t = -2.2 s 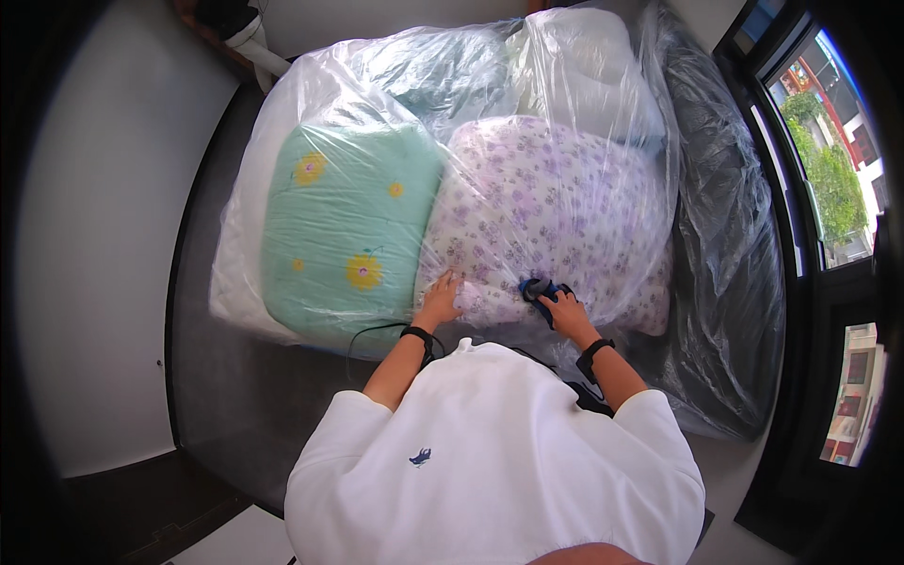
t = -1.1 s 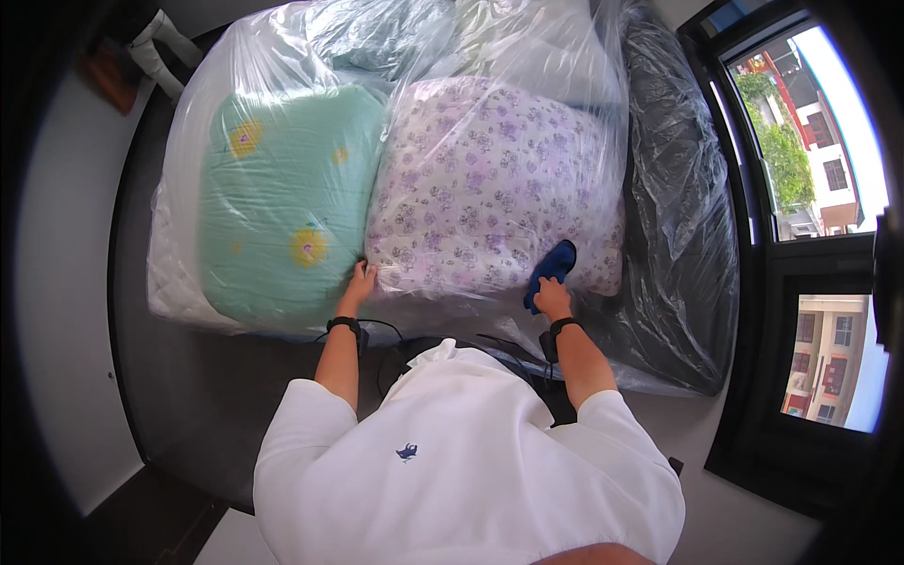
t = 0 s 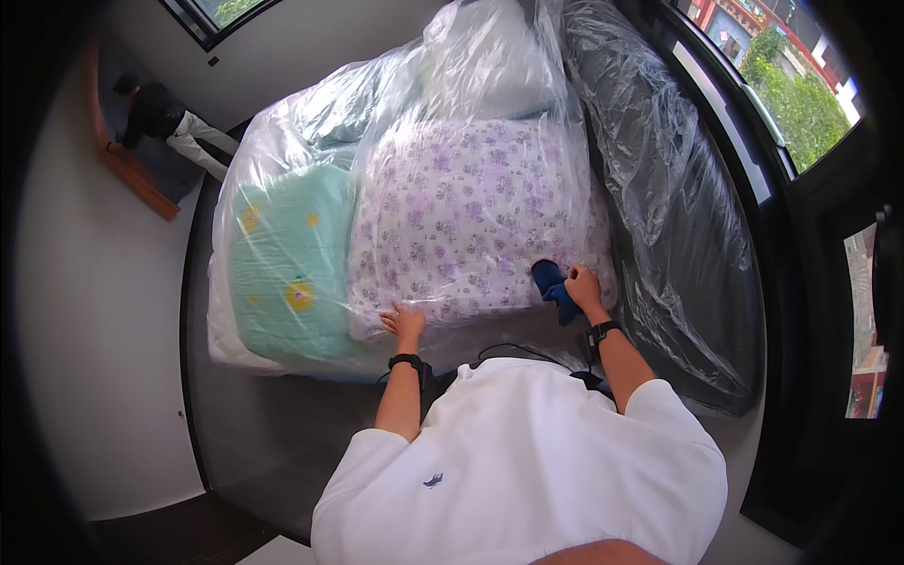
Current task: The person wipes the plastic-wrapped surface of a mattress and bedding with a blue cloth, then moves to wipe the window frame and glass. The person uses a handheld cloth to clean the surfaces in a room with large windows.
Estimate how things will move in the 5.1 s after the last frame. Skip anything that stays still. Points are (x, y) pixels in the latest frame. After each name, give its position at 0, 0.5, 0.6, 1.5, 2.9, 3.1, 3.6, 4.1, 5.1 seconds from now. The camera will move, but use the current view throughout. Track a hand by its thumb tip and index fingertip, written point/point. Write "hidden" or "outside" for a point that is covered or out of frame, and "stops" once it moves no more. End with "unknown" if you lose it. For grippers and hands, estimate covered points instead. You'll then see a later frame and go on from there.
blue cleaning cloth: (554, 287) (462, 295) (473, 307) (492, 313) (409, 299) (411, 312) (397, 342) (297, 319) (276, 348)
left hand: (423, 308)/(391, 301) (447, 301)/(450, 301) (461, 321)/(465, 324) (474, 315)/(480, 298) (403, 332)/(400, 307) (410, 345)/(402, 321) (398, 345)/(397, 345) (290, 341)/(290, 342) (294, 368)/(289, 366)
right hand: (572, 279)/(573, 278) (475, 295)/(466, 285) (496, 309)/(489, 302) (513, 307)/(498, 298) (431, 312)/(422, 289) (433, 325)/(421, 304) (398, 328)/(396, 313) (314, 303)/(303, 302) (271, 340)/(267, 334)

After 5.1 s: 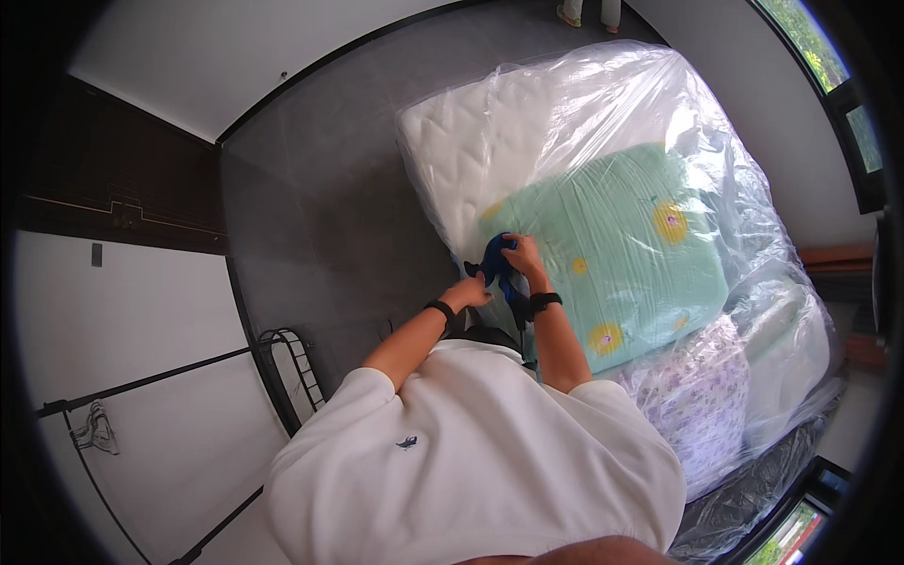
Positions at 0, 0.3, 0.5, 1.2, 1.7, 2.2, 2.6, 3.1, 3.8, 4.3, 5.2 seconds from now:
blue cleaning cloth: (496, 260) (510, 230) (561, 228) (517, 224) (557, 246) (506, 232) (545, 238) (560, 222) (574, 164) (551, 182) (587, 168)
left hand: (488, 300)/(480, 281) (488, 246)/(480, 232) (545, 244)/(540, 226) (503, 241)/(503, 220) (541, 245)/(547, 230) (494, 226)/(501, 218) (548, 227)/(542, 245) (559, 214)/(554, 196) (578, 167)/(587, 157) (557, 192)/(549, 202) (590, 183)/(582, 188)
right hand: (505, 252)/(505, 236) (529, 231)/(533, 212) (581, 234)/(588, 216) (524, 245)/(538, 231) (571, 252)/(588, 236) (514, 231)/(534, 228) (550, 248)/(561, 243) (607, 244)/(609, 248) (607, 232)/(602, 238) (594, 241)/(592, 242) (585, 243)/(590, 246)

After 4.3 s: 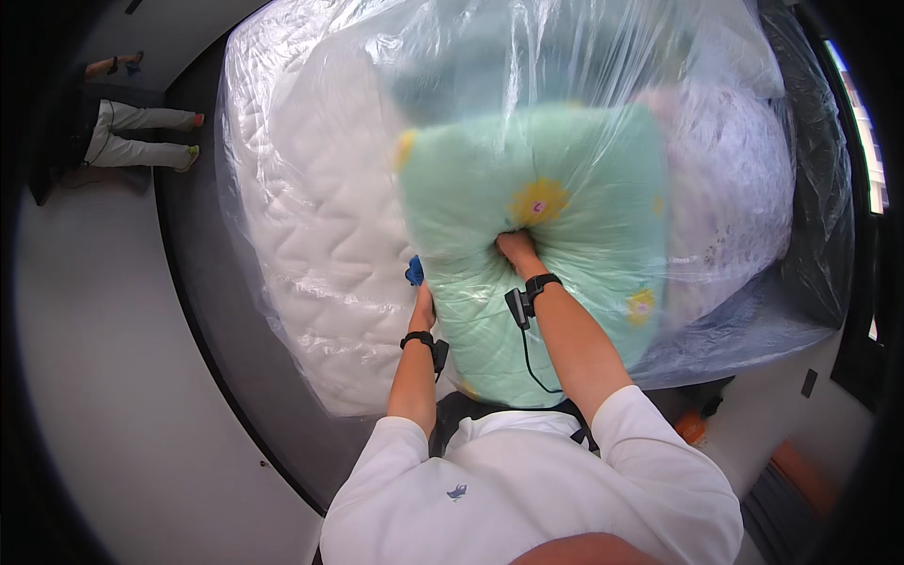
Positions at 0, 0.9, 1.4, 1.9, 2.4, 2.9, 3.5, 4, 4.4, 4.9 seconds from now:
blue cleaning cloth: (415, 271) (398, 218) (429, 321) (420, 306) (437, 331) (425, 320) (457, 363) (481, 352) (461, 369) (537, 362)
left hand: (432, 273)/(439, 272) (422, 225)/(423, 224) (449, 324)/(439, 321) (420, 306)/(425, 306) (450, 340)/(454, 337) (440, 334)/(433, 318) (462, 371)/(459, 360) (483, 362)/(477, 344) (459, 366)/(447, 350) (536, 381)/(533, 361)
right hand: (500, 238)/(500, 237) (501, 249)/(502, 236) (505, 243)/(506, 247) (505, 226)/(509, 235) (501, 226)/(505, 235) (498, 244)/(505, 247) (473, 381)/(447, 373) (504, 366)/(502, 351) (480, 375)/(483, 362) (552, 375)/(563, 368)

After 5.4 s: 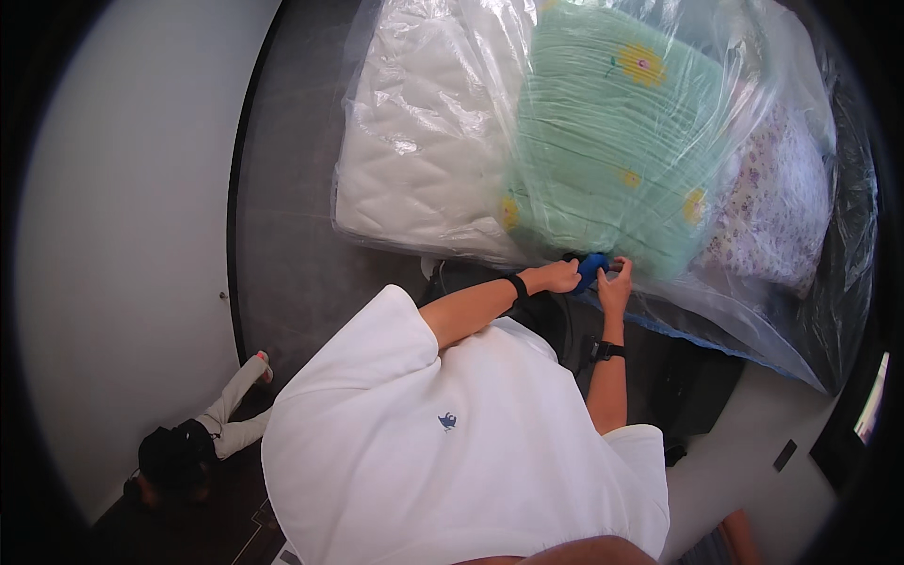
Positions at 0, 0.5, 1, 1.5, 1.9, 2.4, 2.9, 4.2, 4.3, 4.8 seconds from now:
blue cleaning cloth: (590, 270) (426, 222) (299, 215) (193, 225) (189, 192) (231, 65) (336, 26) (403, 23) (405, 4) outside
left hand: (576, 278)/(571, 272) (411, 247)/(421, 220) (280, 243)/(287, 240) (209, 239)/(227, 234) (152, 189)/(181, 181) (204, 83)/(218, 69) (310, 41)/(323, 34) outside outside outside
right hand: (598, 268)/(613, 261) (442, 230)/(446, 228) (298, 197)/(311, 187) (168, 216)/(168, 201) (210, 174)/(225, 168) (259, 54)/(266, 45) (365, 8)/(368, 8) (405, 17)/(416, 31) outside/(418, 11) outside/(436, 2)

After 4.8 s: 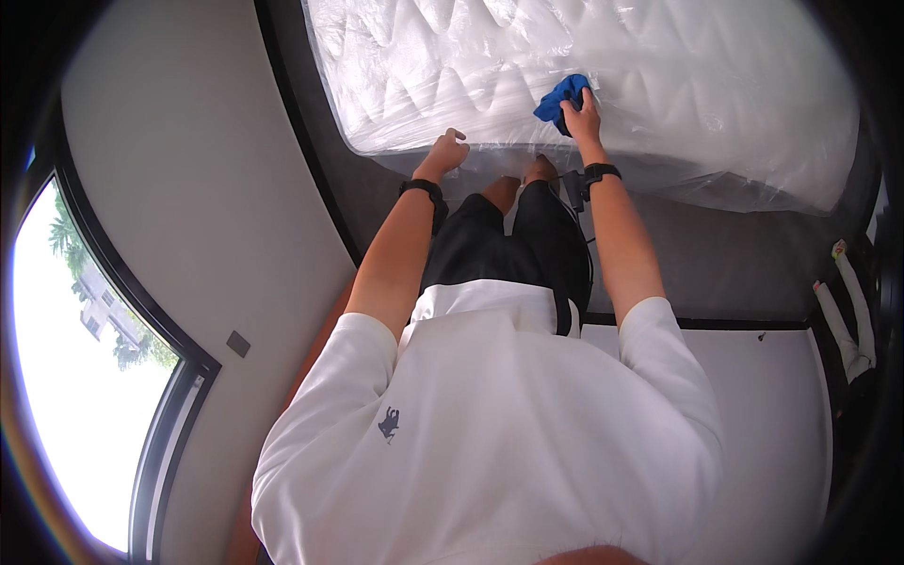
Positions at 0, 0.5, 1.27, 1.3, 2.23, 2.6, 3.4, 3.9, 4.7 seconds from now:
blue cleaning cloth: (562, 100) (598, 94) (525, 124) (520, 126) (437, 131) (421, 136) (401, 108) (381, 97) (387, 106)
left hand: (466, 147)/(461, 136) (491, 125)/(496, 83) (413, 133)/(434, 102) (401, 134)/(422, 104) (418, 111)/(435, 104) (404, 76)/(419, 72) (369, 38)/(386, 22) (355, 49)/(378, 27) (371, 11)/(387, 5)
right hand: (560, 101)/(582, 86) (603, 85)/(621, 76) (519, 117)/(542, 111) (512, 117)/(536, 112) (420, 146)/(432, 126) (400, 135)/(432, 129) (386, 96)/(418, 107) (381, 91)/(398, 99) (382, 99)/(402, 96)

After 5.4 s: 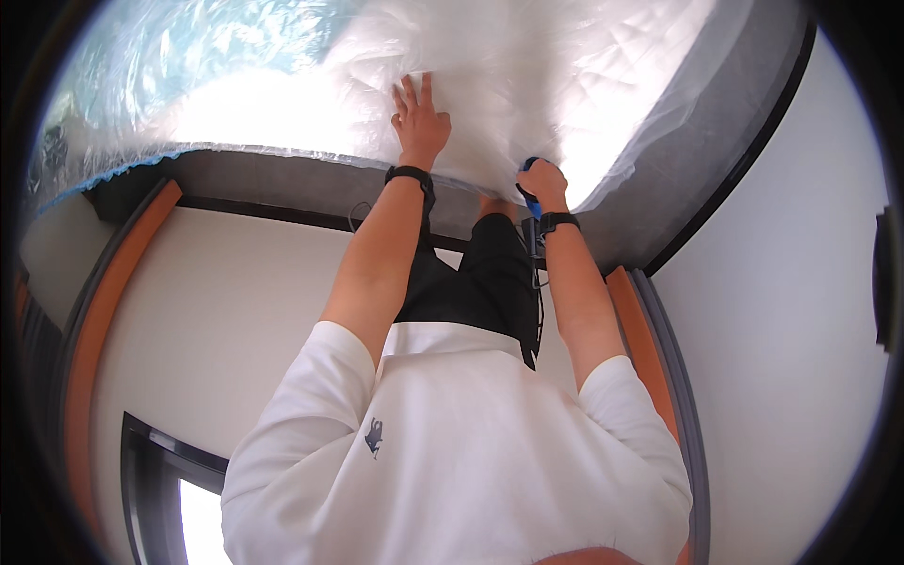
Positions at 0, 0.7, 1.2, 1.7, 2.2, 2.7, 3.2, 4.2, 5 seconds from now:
blue cleaning cloth: (530, 186) (466, 65) (618, 114) (391, 93) (221, 123) (271, 91) (245, 60) hidden hidden
left hand: (437, 115)/(422, 74) (375, 142)/(346, 117) (394, 121)/(369, 94) (391, 127)/(379, 97) (222, 137)/(241, 123) (244, 141)/(263, 133) (234, 66)/(241, 49) (191, 102)/(209, 69) (151, 67)/(116, 45)
right hand: (526, 175)/(534, 174) (467, 60)/(487, 46) (609, 112)/(635, 113) (383, 82)/(410, 68) (203, 152)/(229, 107) (285, 35)/(303, 37) (222, 70)/(247, 46) unknown

